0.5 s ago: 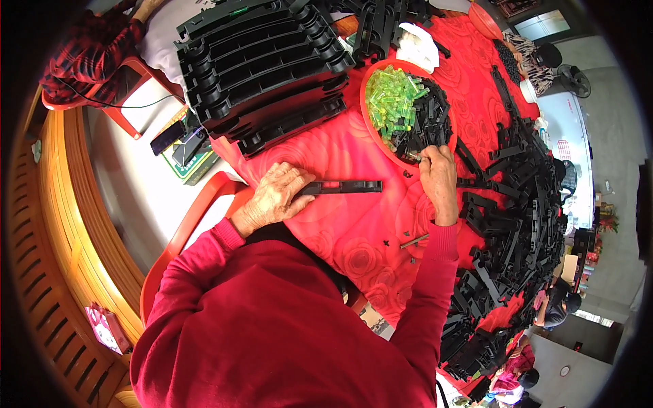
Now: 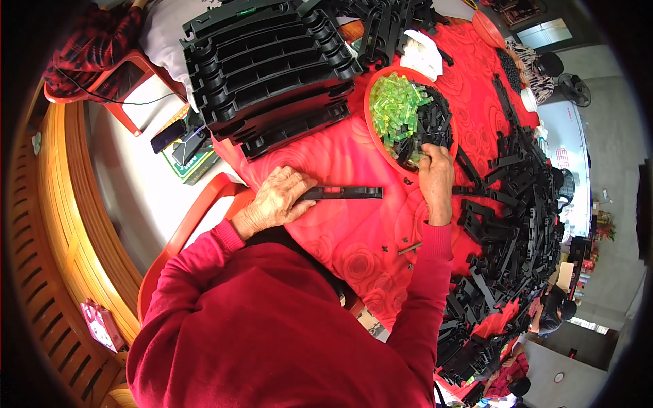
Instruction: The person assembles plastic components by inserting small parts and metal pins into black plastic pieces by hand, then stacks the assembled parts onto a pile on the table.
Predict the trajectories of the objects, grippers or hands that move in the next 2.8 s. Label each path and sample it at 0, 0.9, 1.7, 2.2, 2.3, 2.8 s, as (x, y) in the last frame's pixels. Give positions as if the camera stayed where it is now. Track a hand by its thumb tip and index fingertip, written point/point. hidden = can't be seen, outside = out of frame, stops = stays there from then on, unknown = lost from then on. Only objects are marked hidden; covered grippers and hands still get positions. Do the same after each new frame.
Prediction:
long black plastic piece: (338, 193) (336, 193) (336, 195) (332, 207) stops
left hand: (310, 204)/(314, 182) (310, 204)/(314, 182) (306, 208)/(315, 186) (307, 218)/(313, 194) (307, 221)/(313, 198) (314, 219)/(323, 204)
right hand: (425, 159)/(423, 150) (416, 127)/(422, 128) (389, 192)/(391, 190) (344, 210)/(349, 204) stops

